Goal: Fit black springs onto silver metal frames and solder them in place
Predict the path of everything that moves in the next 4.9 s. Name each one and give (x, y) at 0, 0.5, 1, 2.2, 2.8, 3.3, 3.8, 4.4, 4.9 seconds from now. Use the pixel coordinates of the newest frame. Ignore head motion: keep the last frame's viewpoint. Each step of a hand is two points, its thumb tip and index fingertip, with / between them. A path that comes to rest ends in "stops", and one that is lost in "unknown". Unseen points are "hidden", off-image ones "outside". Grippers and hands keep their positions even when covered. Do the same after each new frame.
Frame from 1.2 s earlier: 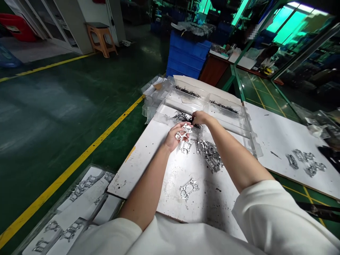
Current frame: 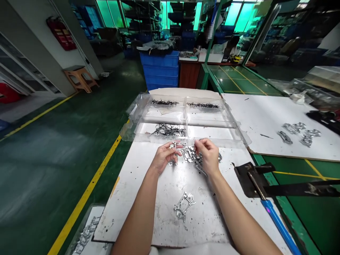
silver metal frame: (176, 150) (188, 152) (193, 152) (188, 151) (191, 154) (190, 153) (191, 156) (191, 158) (192, 159)
small black spring: (194, 144) (192, 154) (196, 151) (195, 151) (196, 152) (195, 153) hidden hidden hidden
left hand: (178, 149)/(180, 142) (185, 152)/(188, 147) (191, 151)/(190, 151) (193, 153)/(184, 142) (200, 159)/(190, 144) (199, 158)/(189, 144) (194, 153)/(193, 147) (196, 156)/(194, 150) (197, 156)/(194, 152)
right hand: (196, 140)/(197, 146) (194, 153)/(193, 159) (199, 149)/(196, 155) (198, 153)/(198, 162) (198, 151)/(198, 161) (197, 152)/(196, 155) (194, 156)/(196, 161) (195, 158)/(196, 163) (195, 157)/(198, 164)

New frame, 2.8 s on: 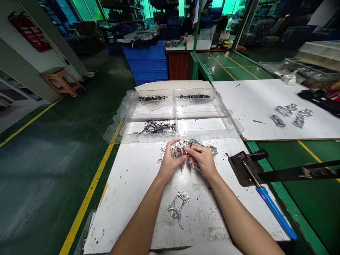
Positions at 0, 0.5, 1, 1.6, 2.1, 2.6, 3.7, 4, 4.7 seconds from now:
left hand: (189, 156)/(180, 141) (188, 155)/(178, 141) (183, 150)/(182, 143) (185, 153)/(183, 147) (186, 153)/(184, 148) (185, 153)/(183, 148) (182, 151)/(179, 146) (182, 154)/(180, 148) (187, 156)/(185, 149)
right hand: (186, 148)/(188, 158) (185, 148)/(186, 151) (183, 153)/(186, 158) (184, 155)/(186, 160) (183, 155)/(188, 161) (183, 156)/(188, 160) (181, 161)/(188, 161) (181, 161)/(188, 163) (185, 156)/(192, 156)

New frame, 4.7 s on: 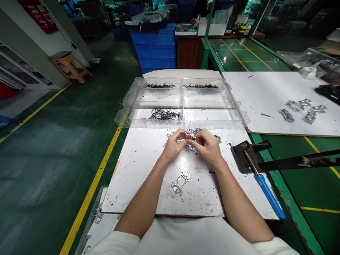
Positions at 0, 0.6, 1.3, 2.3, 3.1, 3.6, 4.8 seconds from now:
silver metal frame: (190, 137) (191, 138) (193, 139) (194, 138) (194, 140) (190, 136) (169, 135)
left hand: (191, 140)/(190, 135) (192, 141)/(191, 135) (193, 142)/(192, 136) (193, 142)/(193, 136) (195, 141)/(189, 136) (188, 135)/(182, 132) (163, 129)/(165, 134)
right hand: (190, 140)/(196, 141) (191, 141)/(199, 146) (192, 140)/(199, 148) (194, 140)/(202, 145) (190, 140)/(194, 139) (190, 140)/(193, 136) (178, 114)/(176, 113)

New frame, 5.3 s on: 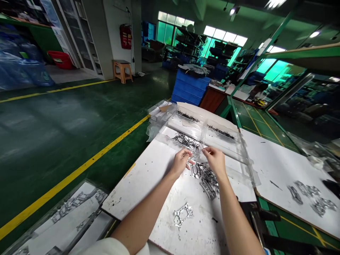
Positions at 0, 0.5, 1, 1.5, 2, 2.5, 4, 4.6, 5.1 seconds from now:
silver metal frame: (191, 163) (202, 168) (204, 166) (204, 166) (204, 167) (206, 168) (202, 166) (203, 168) (200, 165)
small black spring: (202, 149) (203, 167) (203, 168) (207, 167) hidden hidden hidden hidden hidden
left hand: (192, 153)/(191, 154) (206, 163)/(203, 164) (206, 163)/(203, 162) (208, 165)/(204, 158) (206, 163)/(199, 159) (207, 163)/(205, 166) (204, 166)/(206, 161) (205, 168)/(207, 164) (205, 162)/(202, 158)
right hand: (202, 148)/(203, 151) (204, 167)/(201, 169) (203, 168)/(201, 171) (209, 167)/(208, 170) (209, 167)/(205, 169) (210, 168)/(207, 169) (207, 170)/(204, 173) (206, 170)/(203, 172) (201, 172)/(203, 172)

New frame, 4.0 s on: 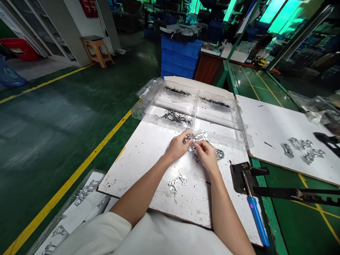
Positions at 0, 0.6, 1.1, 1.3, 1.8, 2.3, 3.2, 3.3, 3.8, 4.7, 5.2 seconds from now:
silver metal frame: (191, 140) (191, 142) (188, 140) (189, 141) (192, 143) (194, 142) (200, 147) (200, 147) (201, 147) (193, 141) (187, 142)
silver metal frame: (177, 183) (177, 183) (177, 183) (177, 183) (177, 183) (177, 183) (177, 183) (177, 183) (177, 183) (177, 183) (190, 172)
left hand: (193, 140)/(194, 135) (193, 142)/(195, 137) (192, 136)/(190, 133) (193, 137)/(191, 134) (197, 143)/(195, 139) (196, 145)/(199, 138) (199, 148)/(208, 141) (199, 148)/(208, 141) (202, 148)/(207, 137) (187, 135)/(189, 132) (184, 132)/(185, 133)
right hand: (195, 144)/(194, 147) (195, 144)/(193, 146) (190, 146)/(192, 146) (190, 147)/(194, 148) (188, 152)/(197, 156) (191, 149)/(200, 155) (199, 145)/(207, 153) (199, 145)/(208, 153) (200, 146)/(205, 149) (198, 152)/(200, 156) (185, 174)/(192, 173)

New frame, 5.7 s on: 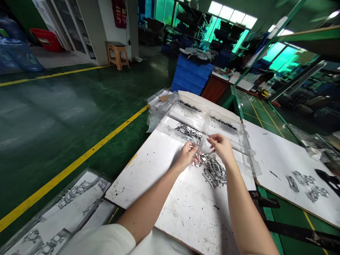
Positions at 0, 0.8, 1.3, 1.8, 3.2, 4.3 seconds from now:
silver metal frame: (197, 157) (194, 152) (194, 149) (206, 158) (209, 160) (207, 162)
small black spring: hidden (199, 133) (213, 148) (213, 159) (212, 161) (211, 163)
left hand: (201, 147)/(195, 148) (193, 143)/(195, 146) (198, 146)/(191, 144) (202, 147)/(201, 151) (212, 161)/(209, 156) (211, 163)/(211, 160)
right hand: (206, 137)/(208, 137) (200, 132)/(199, 133) (213, 149)/(212, 152) (215, 161)/(212, 162) (213, 161)/(209, 161) (212, 164)/(210, 167)

